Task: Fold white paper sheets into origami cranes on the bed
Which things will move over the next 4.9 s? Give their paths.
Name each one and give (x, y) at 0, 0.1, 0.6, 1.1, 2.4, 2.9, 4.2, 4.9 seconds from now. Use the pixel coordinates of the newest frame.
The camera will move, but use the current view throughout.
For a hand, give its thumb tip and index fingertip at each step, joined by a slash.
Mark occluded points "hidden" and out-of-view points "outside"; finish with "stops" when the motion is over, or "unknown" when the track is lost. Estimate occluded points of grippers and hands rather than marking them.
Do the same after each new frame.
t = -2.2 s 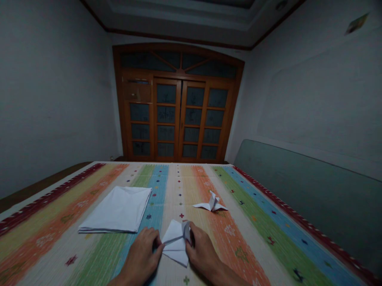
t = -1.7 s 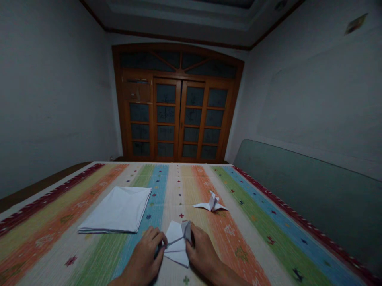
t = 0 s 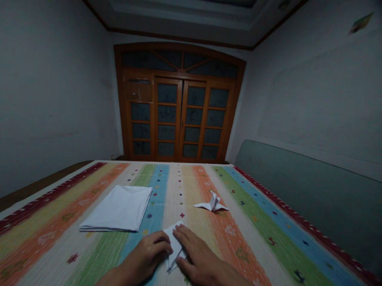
partly folded white origami paper: (174, 244) (174, 246) (174, 250) (175, 249) (175, 249) (175, 250) (172, 236) (167, 246)
left hand: (165, 250)/(173, 256) (166, 252)/(173, 259) (167, 263)/(173, 271) (163, 274)/(177, 278) (165, 261)/(181, 253) (165, 269)/(176, 268) (176, 247)/(176, 249) (155, 246)/(168, 230)
right hand: (179, 267)/(174, 234) (180, 268)/(173, 235) (182, 260)/(171, 238) (183, 262)/(170, 237) (185, 255)/(175, 237) (182, 253)/(174, 240) (187, 249)/(177, 234) (185, 259)/(171, 244)

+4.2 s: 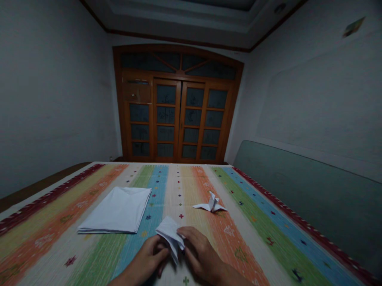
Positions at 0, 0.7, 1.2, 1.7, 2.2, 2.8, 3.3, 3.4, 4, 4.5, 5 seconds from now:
partly folded white origami paper: (171, 237) (166, 248) (169, 248) (170, 252) (168, 254) (170, 252) (171, 255) stops
left hand: (175, 248)/(176, 250) (155, 247)/(167, 232) (153, 254)/(171, 243) (153, 261)/(165, 230) (164, 269)/(168, 235) (167, 259)/(171, 247) (159, 244)/(169, 239) (160, 242)/(168, 239) (163, 239)/(169, 232) (156, 250)/(168, 228) (154, 251)/(167, 228)
right hand: (186, 250)/(176, 236) (184, 261)/(170, 245) (181, 257)/(171, 246) (181, 276)/(170, 243) (175, 279)/(171, 242) (176, 272)/(171, 243) (186, 249)/(176, 240) (187, 247)/(178, 238) (185, 243)/(176, 237) (186, 247)/(177, 235) (186, 250)/(177, 231)

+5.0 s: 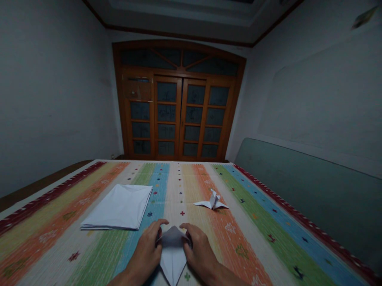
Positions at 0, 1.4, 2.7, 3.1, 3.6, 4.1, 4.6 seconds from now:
left hand: (156, 247)/(169, 225) (160, 243)/(165, 217) (163, 246)/(166, 249) (165, 252)/(171, 252) (172, 245)/(173, 251) (175, 251)/(176, 243) (170, 266)/(178, 239)
right hand: (188, 247)/(178, 228) (184, 246)/(177, 226) (183, 247)/(177, 250) (183, 252)/(174, 252) (184, 249)/(176, 251) (182, 248)/(176, 249) (181, 248)/(177, 247)

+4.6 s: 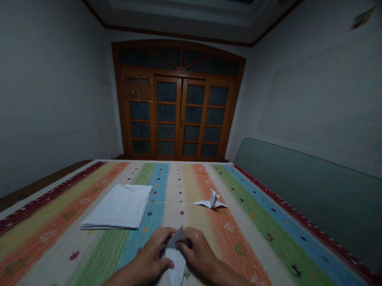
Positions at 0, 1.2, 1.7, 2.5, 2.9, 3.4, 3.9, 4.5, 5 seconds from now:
partly folded white origami paper: (177, 255) (176, 259) (174, 259) (172, 245) (171, 243) stops
left hand: (170, 265)/(178, 238) (166, 266)/(174, 266) (165, 263)/(171, 269) (160, 254)/(166, 258) (159, 251)/(164, 257) (156, 251)/(168, 247) (160, 254)/(168, 248) (163, 248)/(166, 244) (166, 252)/(169, 248)
right hand: (180, 247)/(177, 247) (181, 276)/(174, 262) outside/(174, 274) outside/(166, 258) (177, 284)/(168, 276) outside/(174, 279) (181, 264)/(178, 256) (183, 263)/(175, 251) (186, 254)/(175, 246)

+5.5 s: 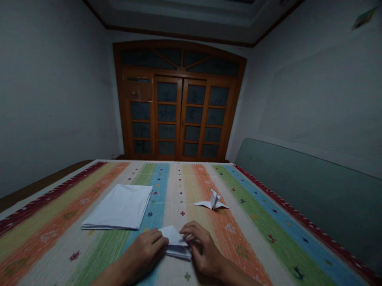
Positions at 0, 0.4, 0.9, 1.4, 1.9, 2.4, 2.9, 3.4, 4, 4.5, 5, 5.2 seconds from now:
partly folded white origami paper: (174, 242) (173, 241) (170, 241) (171, 241) (171, 240) (172, 246) (173, 252) (178, 250) (176, 251) (181, 246) (176, 234) (176, 234)
left hand: (165, 244)/(167, 250) (160, 243)/(172, 228) (158, 241)/(170, 240) (164, 254)/(175, 241) (160, 252)/(173, 242) (161, 243)/(173, 236) (169, 248)/(175, 243) (165, 247)/(172, 233) (168, 240)/(170, 240) (165, 250)/(174, 242) (172, 234)/(174, 234) (172, 235)/(175, 237)
right hand: (189, 248)/(180, 237) (188, 255)/(179, 228) (182, 269)/(174, 258) (182, 259)/(175, 255) (186, 261)/(174, 253) (189, 256)/(179, 234) (185, 251)/(182, 220) (188, 238)/(184, 241) (188, 248)/(182, 238) (183, 236)/(184, 227) (184, 236)/(184, 220) (183, 235)/(179, 237)

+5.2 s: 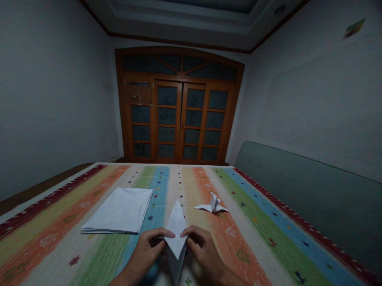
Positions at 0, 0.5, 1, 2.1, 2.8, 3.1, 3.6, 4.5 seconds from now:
partly folded white origami paper: (177, 238) (175, 248) (175, 249) (176, 242) (176, 244) stops
left hand: (172, 239)/(175, 241) (174, 248)/(174, 250) (171, 252)/(172, 248) (168, 263)/(176, 241) (166, 255)/(174, 246) (166, 255)/(175, 249) (161, 258)/(171, 247) (162, 252)/(173, 246)
right hand: (183, 239)/(179, 241) (181, 246)/(178, 250) (183, 249)/(180, 236) (184, 255)/(179, 251) (181, 262)/(175, 248) (183, 261)/(175, 242) (182, 271)/(173, 241) (185, 263)/(175, 239)

